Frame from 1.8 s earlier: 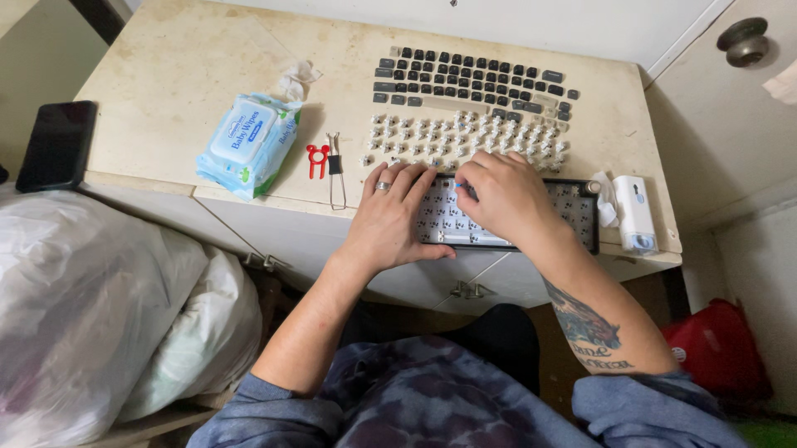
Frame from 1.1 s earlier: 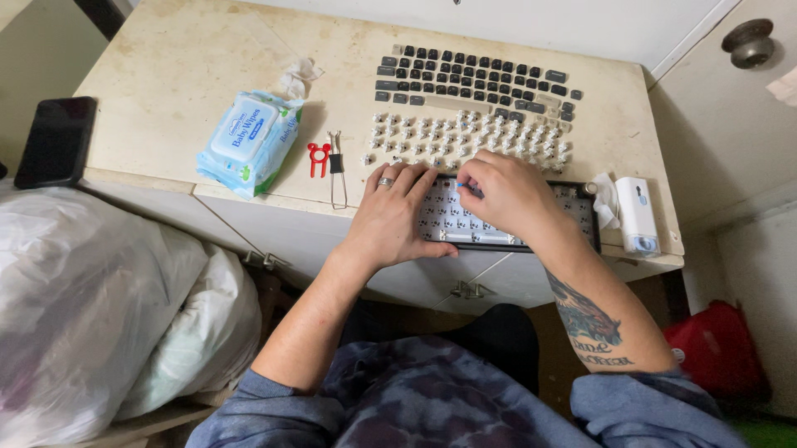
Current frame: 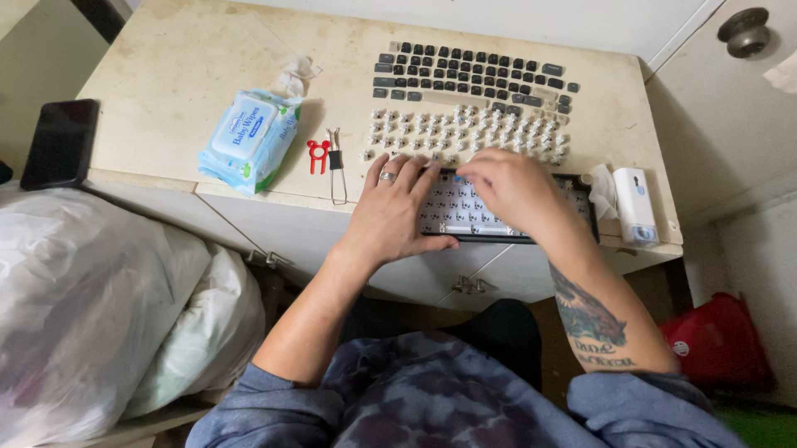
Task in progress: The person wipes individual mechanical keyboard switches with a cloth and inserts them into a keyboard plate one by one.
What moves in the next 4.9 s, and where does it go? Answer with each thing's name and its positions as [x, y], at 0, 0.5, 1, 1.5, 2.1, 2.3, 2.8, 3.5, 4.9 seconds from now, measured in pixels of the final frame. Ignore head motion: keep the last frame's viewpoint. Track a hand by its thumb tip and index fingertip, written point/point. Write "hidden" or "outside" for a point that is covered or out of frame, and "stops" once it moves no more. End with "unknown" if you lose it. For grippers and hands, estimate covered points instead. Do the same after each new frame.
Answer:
blue keyboard switch: [458, 175] [452, 173] [457, 174] [456, 175] [456, 177] hidden hidden hidden [444, 190]
left hand: [456, 249]/[433, 162] [462, 251]/[430, 166] [459, 246]/[425, 174] [473, 250]/[456, 167] [463, 244]/[429, 170] [462, 253]/[427, 175] [473, 256]/[431, 167] [473, 195]/[468, 153] [450, 114]/[442, 115]
right hand: [470, 177]/[459, 172] [476, 181]/[462, 172] [481, 191]/[465, 181] [480, 189]/[468, 182] [475, 187]/[463, 172] [468, 195]/[454, 179] [458, 190]/[448, 171] [498, 166]/[495, 136] [485, 127]/[481, 105]

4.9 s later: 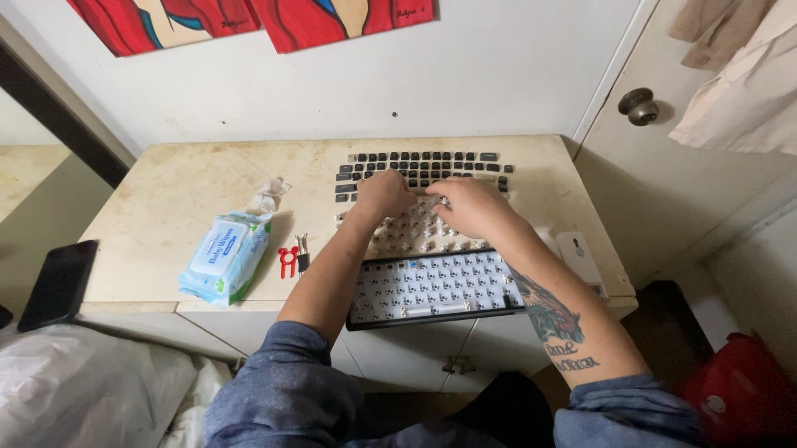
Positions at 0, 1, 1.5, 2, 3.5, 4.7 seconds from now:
white keyboard switch: hidden [456, 255] [475, 253] [478, 255] [460, 258] [470, 262]
white cleaning wipe: [548, 241] [548, 241] [516, 247] [491, 262] [469, 266] [483, 273]
left hand: [411, 200]/[405, 202] [454, 265]/[452, 255] [466, 258]/[473, 246] [474, 263]/[478, 248] [458, 263]/[459, 255] [463, 271]/[467, 254]
right hand: [436, 209]/[431, 192] [491, 267]/[486, 247] [520, 256]/[521, 243] [493, 266]/[496, 248] [475, 269]/[470, 253] [485, 266]/[483, 258]

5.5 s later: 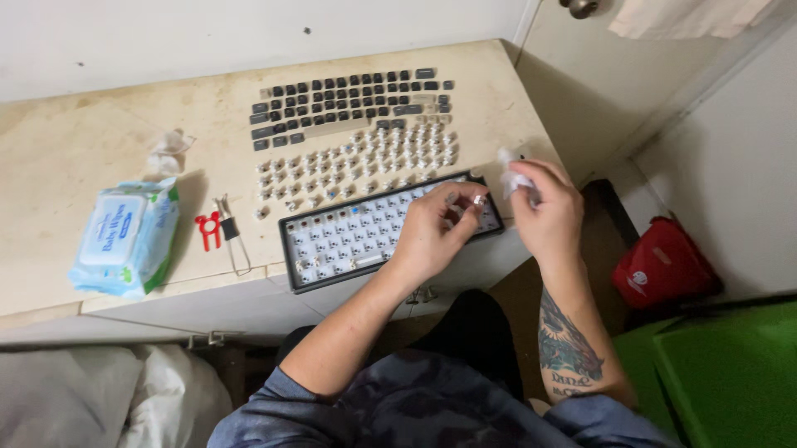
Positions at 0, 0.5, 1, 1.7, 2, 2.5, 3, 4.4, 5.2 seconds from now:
white keyboard switch: [478, 199] [456, 206] [384, 200] [371, 213] [362, 221] [363, 223] [364, 223] [367, 209] [359, 217]
white cleaning wipe: [514, 177] [497, 192] stops
left hand: [475, 212]/[482, 193] [450, 220]/[451, 196] [360, 250]/[335, 210] [359, 242]/[345, 222] [361, 236]/[355, 217] [366, 236]/[358, 220] [361, 235]/[350, 221] [382, 292]/[329, 207] [381, 290]/[328, 206]
right hand: [520, 182]/[515, 159] [464, 203]/[469, 191] [392, 202]/[389, 195] [381, 206]/[373, 203] [380, 213]/[373, 210] [378, 229]/[368, 214] [377, 223]/[369, 212] [376, 215]/[370, 204] [366, 223]/[359, 215]

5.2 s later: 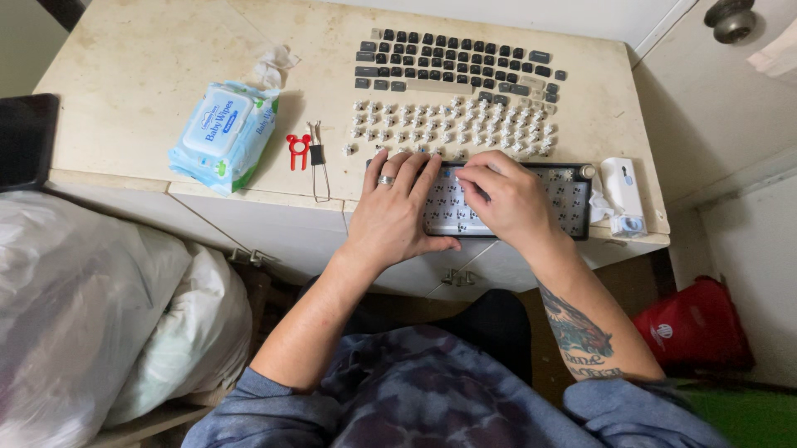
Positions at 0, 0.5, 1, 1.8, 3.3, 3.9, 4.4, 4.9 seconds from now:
left hand: [456, 253]/[433, 156] [457, 255]/[433, 157] [457, 255]/[433, 157] [461, 250]/[431, 158] [474, 248]/[443, 163] [464, 95]/[456, 99] [456, 97]/[446, 96] [481, 120]/[485, 117]
right hand: [462, 184]/[460, 174] [463, 182]/[461, 171] [462, 179]/[462, 171] [468, 180]/[462, 172] [462, 191]/[455, 168] [513, 118]/[506, 100] [492, 104]/[473, 86] [503, 130]/[505, 111]

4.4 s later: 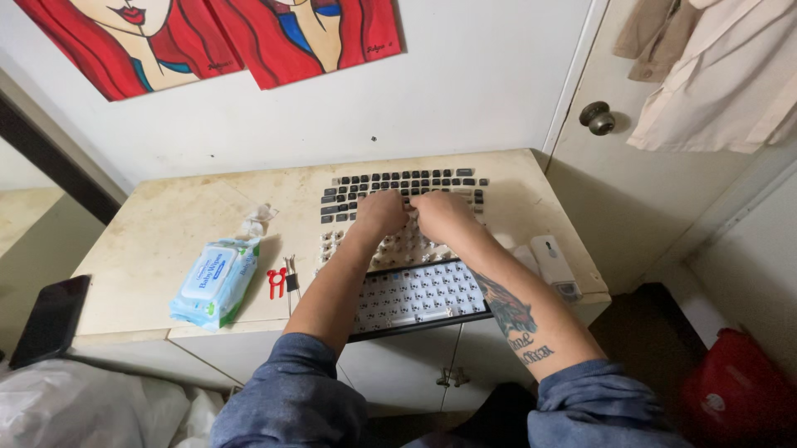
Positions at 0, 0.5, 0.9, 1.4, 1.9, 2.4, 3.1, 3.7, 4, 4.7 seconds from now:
white keyboard switch: hidden [418, 228] [447, 284] [473, 288] [474, 296] [467, 296] [465, 302] [460, 299] stops
white cleaning wipe: [526, 259] [526, 259] [526, 259] [517, 281] [477, 304] [472, 310] [464, 304] [454, 294] [453, 300] [462, 303]
left hand: [405, 215]/[399, 216] [412, 232]/[416, 230] [445, 290]/[453, 279] [468, 296]/[472, 286] [466, 299]/[467, 284] [463, 307]/[462, 291] [461, 313]/[463, 291] [454, 311]/[457, 288] stops
right hand: [431, 215]/[416, 205] [424, 237]/[421, 225] [492, 281]/[484, 264] [522, 287]/[523, 279] [480, 306]/[478, 289] [478, 303]/[478, 296] [475, 303]/[476, 298] [471, 302]/[474, 295] stops

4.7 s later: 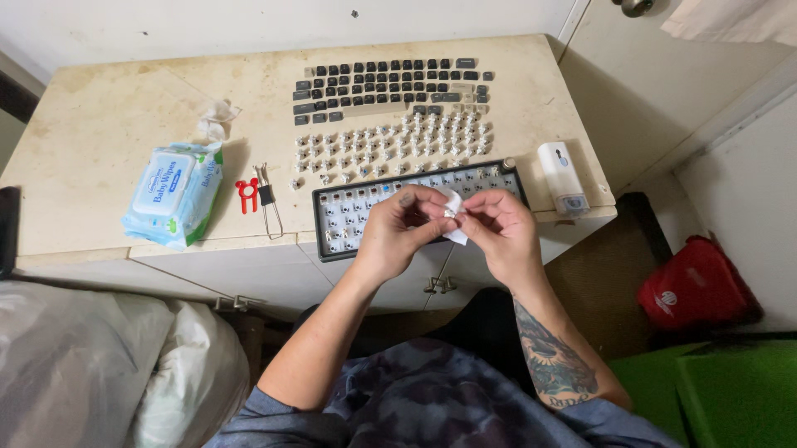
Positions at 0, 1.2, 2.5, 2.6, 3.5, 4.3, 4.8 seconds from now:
white keyboard switch: [450, 214] [505, 188] [420, 188] [419, 189] [403, 194] stops
white cleaning wipe: [455, 218] [527, 180] stops
left hand: [449, 223]/[445, 204] [498, 202]/[508, 176] [410, 263]/[367, 185] [410, 263]/[366, 187] [408, 263]/[365, 181] [408, 264]/[364, 182] [410, 264]/[370, 187]
right hand: [463, 218]/[468, 205] [503, 193]/[506, 184] [424, 196]/[422, 182] [424, 196]/[421, 184] [410, 198]/[409, 187] stops

